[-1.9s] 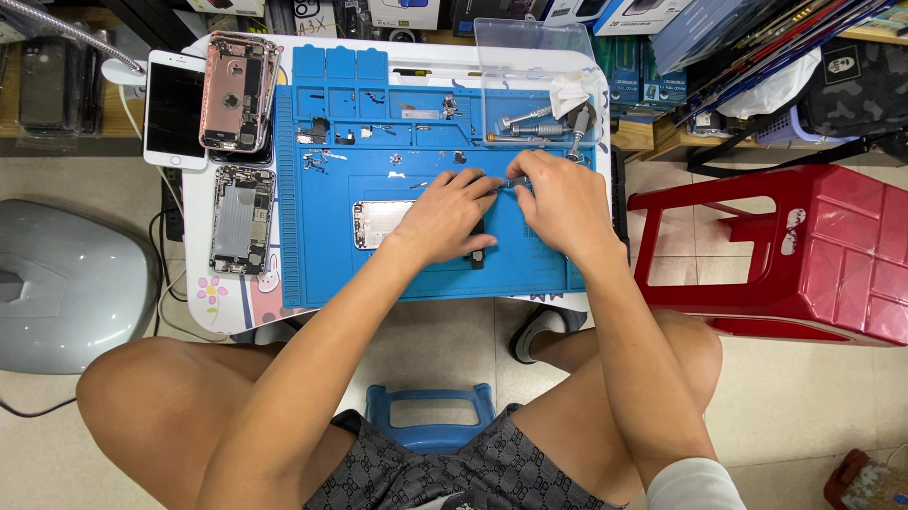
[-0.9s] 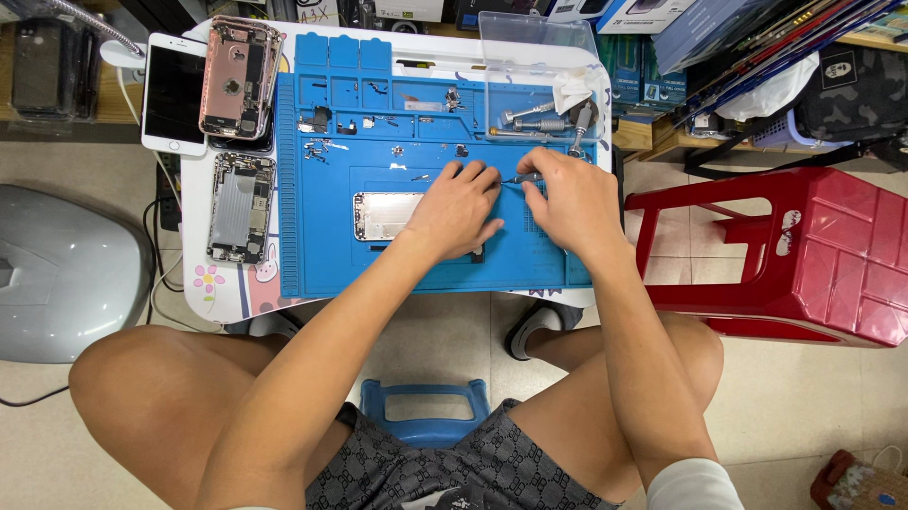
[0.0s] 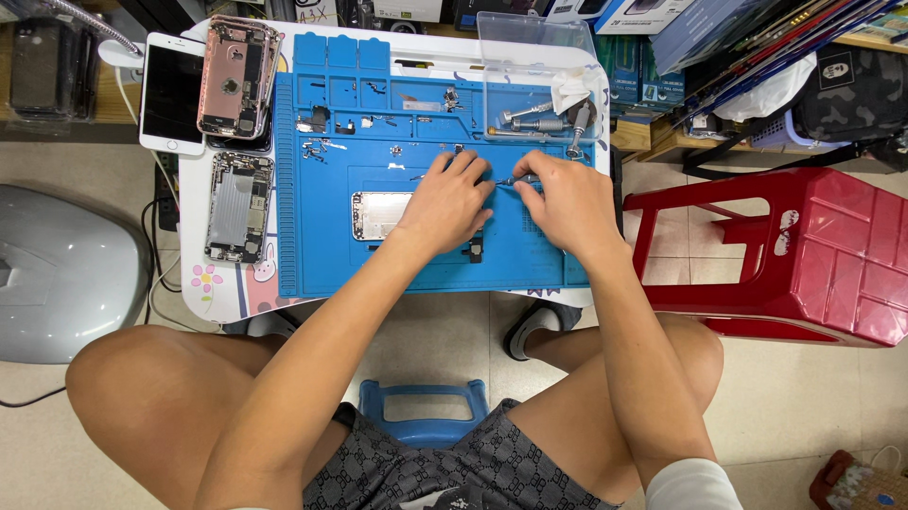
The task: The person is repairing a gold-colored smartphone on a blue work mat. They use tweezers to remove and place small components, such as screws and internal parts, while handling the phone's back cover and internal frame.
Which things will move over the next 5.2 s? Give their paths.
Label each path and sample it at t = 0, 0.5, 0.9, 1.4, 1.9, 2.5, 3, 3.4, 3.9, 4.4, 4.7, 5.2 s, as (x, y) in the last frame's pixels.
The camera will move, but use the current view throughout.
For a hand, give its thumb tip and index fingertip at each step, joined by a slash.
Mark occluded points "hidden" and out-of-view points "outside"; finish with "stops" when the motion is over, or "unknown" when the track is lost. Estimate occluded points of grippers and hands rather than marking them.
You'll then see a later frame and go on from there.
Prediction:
blue precision screwdriver: (521, 180) (521, 186) (529, 185) (546, 175) (549, 169) (591, 137) (633, 117) (617, 127) hidden hidden hidden hidden
left hand: (487, 212)/(490, 188) (497, 226)/(490, 190) (499, 231)/(488, 190) (502, 226)/(490, 185) (503, 232)/(492, 192) (497, 217)/(495, 185) (379, 245)/(386, 212) (377, 249)/(384, 217) (380, 240)/(386, 206) (383, 236)/(388, 206) (391, 237)/(397, 202) (397, 235)/(405, 193)
right hand: (522, 186)/(520, 178) (523, 182)/(522, 178) (531, 181)/(527, 176) (547, 169)/(542, 163) (550, 164)/(544, 158) (587, 140)/(582, 124) (630, 121)/(632, 114) (605, 121)/(608, 113) (618, 133)/(619, 130) (575, 222)/(585, 211) (571, 229)/(578, 223) (572, 234)/(575, 224)

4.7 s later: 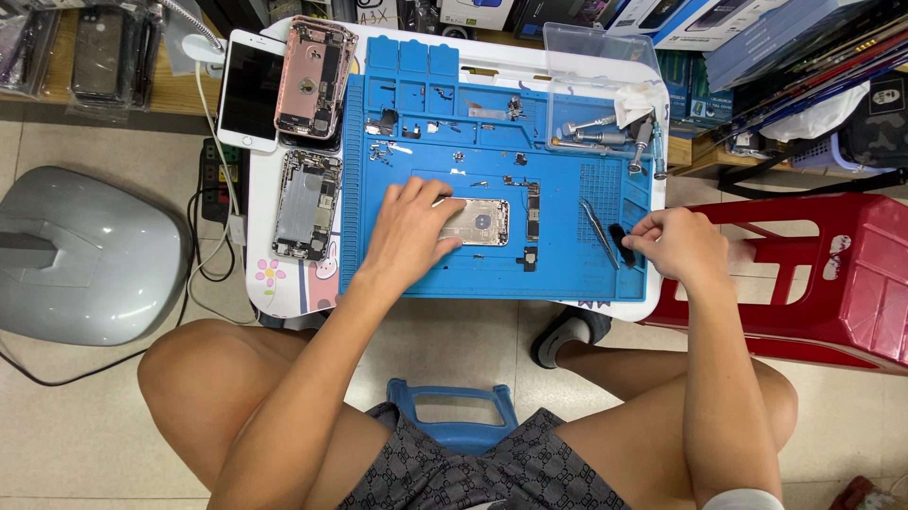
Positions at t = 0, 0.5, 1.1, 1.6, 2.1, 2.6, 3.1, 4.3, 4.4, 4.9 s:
gold phone back housing: (474, 222) (483, 223) (484, 225) (474, 183) (473, 215) (469, 215) (469, 236) (458, 217) (459, 217) (468, 221)
small black brush: (621, 244) (621, 241) (621, 240) (620, 237) (594, 209) (537, 188) (505, 196) (498, 211) (502, 213) (508, 211)
small metal logo plate with clear film: (484, 221) (485, 222) (487, 224) (474, 160) (469, 187) hidden hidden hidden hidden hidden
left hand: (452, 243)/(461, 209) (456, 241)/(469, 200) (461, 233)/(475, 204) (472, 186)/(467, 174) (477, 217)/(486, 184) (494, 187)/(495, 195) (485, 214)/(496, 227) (470, 211)/(473, 247) (472, 208)/(473, 245) (479, 211)/(482, 246)
right hand: (631, 244)/(637, 239) (630, 249)/(632, 240) (627, 245)/(631, 241) (628, 244)/(630, 246) (577, 216)/(580, 206) (541, 185)/(535, 173) (492, 187)/(494, 189) (481, 194)/(482, 198) (479, 197)/(480, 201) (489, 196)/(489, 202)

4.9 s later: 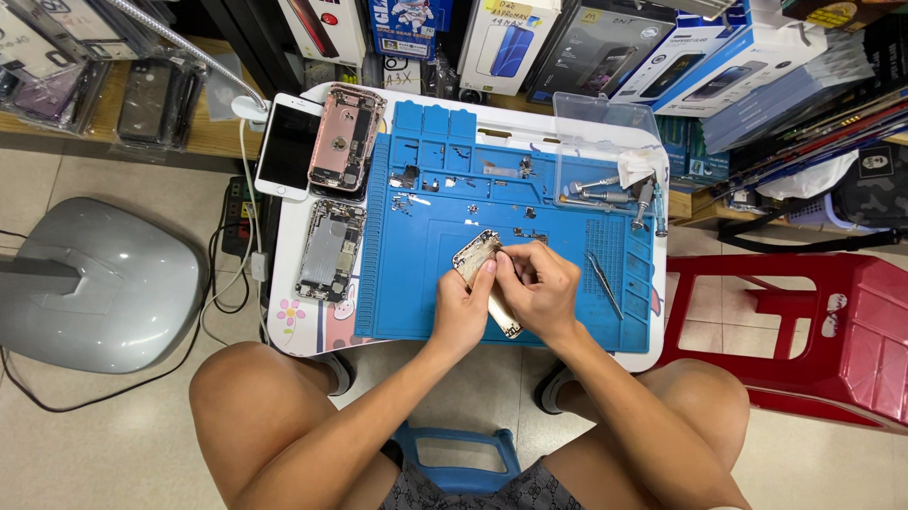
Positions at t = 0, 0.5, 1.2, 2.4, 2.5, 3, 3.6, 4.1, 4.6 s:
small black brush: (519, 265) hidden hidden hidden (551, 260) (529, 249) (548, 264) (548, 269) (550, 245)
small metal logo plate with clear film: hidden hidden hidden hidden hidden (501, 253) (517, 262) (514, 256) (511, 253)
left hand: (492, 264)/(494, 297) (495, 253)/(493, 255) (516, 259)/(489, 274) (515, 258)/(511, 258) (514, 252)/(511, 252) (486, 239)/(504, 262) (499, 250)/(498, 231) (510, 255)/(516, 242) (506, 254)/(510, 252)
right hand: (503, 252)/(503, 257) (511, 250)/(509, 249) (521, 250)/(519, 273) (518, 253)/(518, 254) (517, 245)/(534, 229) (505, 259)/(506, 247) (524, 259)/(521, 267) (529, 258)/(518, 263) (523, 255)/(522, 251)

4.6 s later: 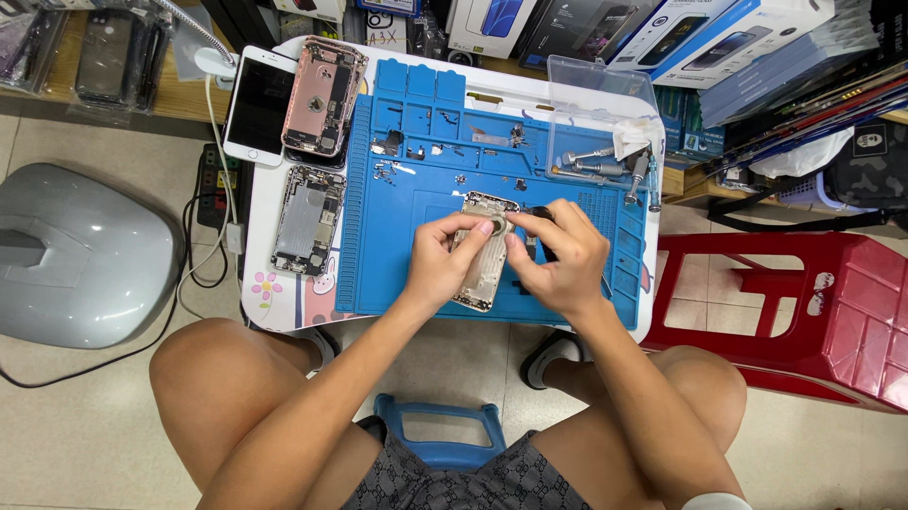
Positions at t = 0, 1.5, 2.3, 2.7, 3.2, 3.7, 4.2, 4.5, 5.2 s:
gold phone back housing: (484, 252) (463, 241) (429, 232) (440, 229) (469, 241) (501, 274) stops
small black brush: (541, 217) (570, 223) (488, 247) (520, 243) (564, 239) (539, 259) stops
small metal logo plate with clear film: (499, 225) (533, 208) hidden hidden (533, 238) (504, 248) (497, 243) stops
left hand: (494, 226)/(499, 224) (472, 223)/(468, 190) (422, 208)/(416, 178) (425, 210)/(423, 178) (449, 222)/(457, 190) (485, 253)/(483, 234) stops
right hand: (511, 227)/(511, 222) (540, 209)/(538, 218) (470, 245)/(477, 250) (494, 229)/(488, 233) (554, 230)/(547, 229) (515, 243)/(510, 240) stops

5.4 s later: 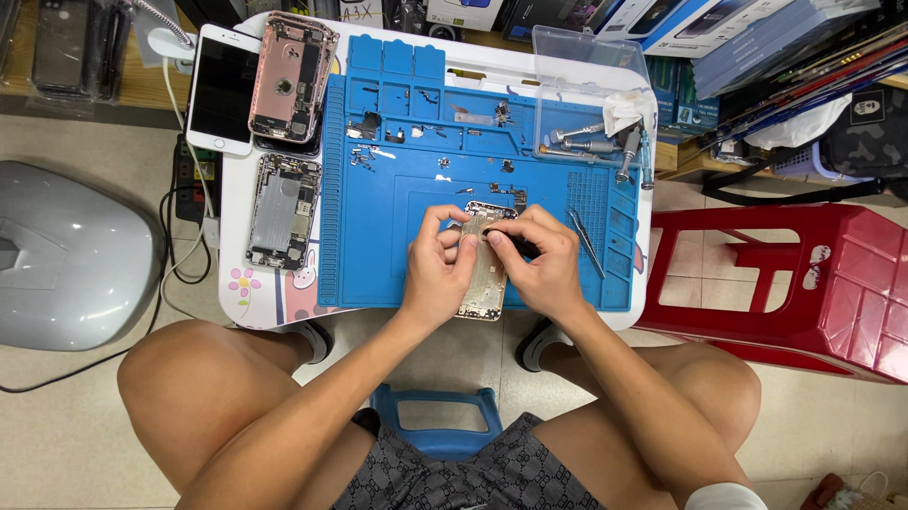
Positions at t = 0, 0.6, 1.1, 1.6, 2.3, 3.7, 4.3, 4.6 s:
gold phone back housing: (484, 262) (485, 264) (485, 263) (484, 262) (462, 248) (484, 254) stops
small black brush: (522, 245) (525, 248) (522, 247) (520, 245) (581, 221) hidden hidden hidden
small metal logo plate with clear film: (478, 228) (480, 231) (478, 227) (478, 227) (462, 218) (496, 221) stops
left hand: (469, 239)/(466, 224) (470, 242)/(466, 225) (469, 240)/(466, 224) (471, 240)/(467, 222) (454, 219)/(437, 196) (477, 231)/(487, 215) (480, 226)/(489, 218) (478, 232)/(482, 215)
right hand: (492, 230)/(488, 229) (495, 232)/(489, 231) (493, 229)/(487, 226) (496, 226)/(489, 226) (565, 214)/(560, 210) (511, 235)/(508, 228) (498, 234)/(502, 229) (503, 225)/(506, 223)

